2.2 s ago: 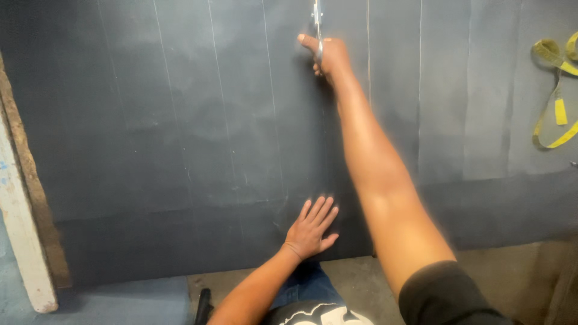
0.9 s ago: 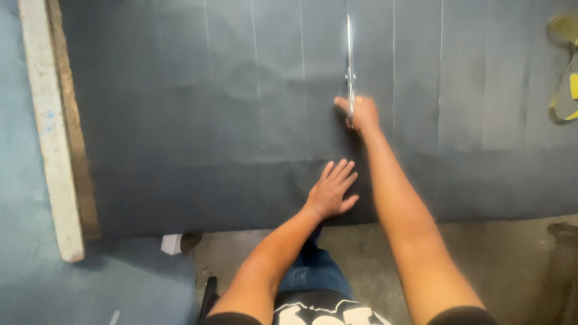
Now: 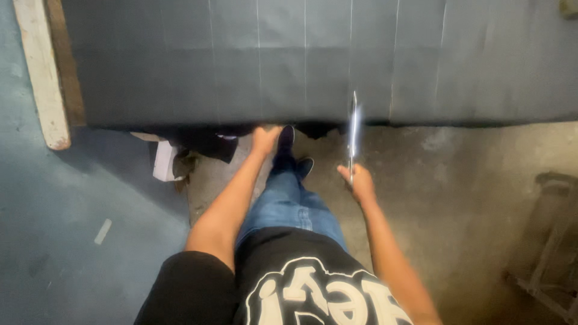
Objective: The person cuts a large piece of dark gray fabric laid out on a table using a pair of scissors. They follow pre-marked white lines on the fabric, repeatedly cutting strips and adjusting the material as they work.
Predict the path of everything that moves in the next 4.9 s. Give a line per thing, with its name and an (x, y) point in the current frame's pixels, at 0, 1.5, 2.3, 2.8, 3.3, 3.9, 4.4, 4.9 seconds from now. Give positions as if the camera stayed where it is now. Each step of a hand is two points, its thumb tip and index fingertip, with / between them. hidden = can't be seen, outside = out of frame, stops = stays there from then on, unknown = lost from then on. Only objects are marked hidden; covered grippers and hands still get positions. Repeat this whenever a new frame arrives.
large metal scissors: (353, 140) (312, 160) (310, 161) (311, 135) (310, 138) (310, 114) (310, 106) (310, 91)
dark gray fabric with white lines: (330, 23) (302, 62) stops
left hand: (284, 128)/(274, 133) (284, 157)/(281, 155) stops
right hand: (338, 168)/(347, 177) (298, 181)/(304, 186) (295, 180)/(305, 190) (293, 153)/(305, 167) (291, 157)/(306, 171) (292, 130)/(302, 145) (293, 124)/(303, 138) (291, 113)/(306, 129)

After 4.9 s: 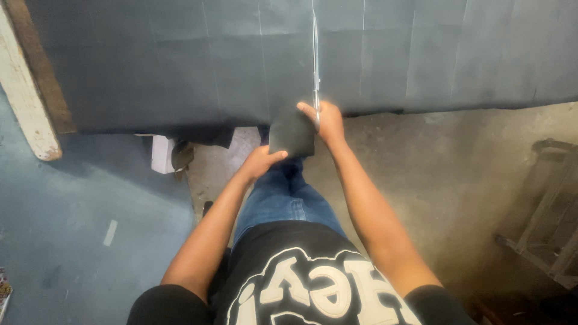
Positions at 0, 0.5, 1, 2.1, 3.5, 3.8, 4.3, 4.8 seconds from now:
large metal scissors: (317, 78) (316, 50) (314, 29) (315, 6) outside outside outside outside
dark gray fabric with white lines: (304, 39) (303, 39) (303, 42) outside stops
left hand: (289, 154)/(286, 152) (287, 153)/(285, 151) (287, 153)/(283, 153) (276, 150)/(269, 150) (324, 93)/(329, 61) stops
right hand: (297, 105)/(313, 120) (298, 75)/(313, 89) (299, 55)/(311, 76) (297, 34)/(310, 52) outside/(311, 22) outside outside outside

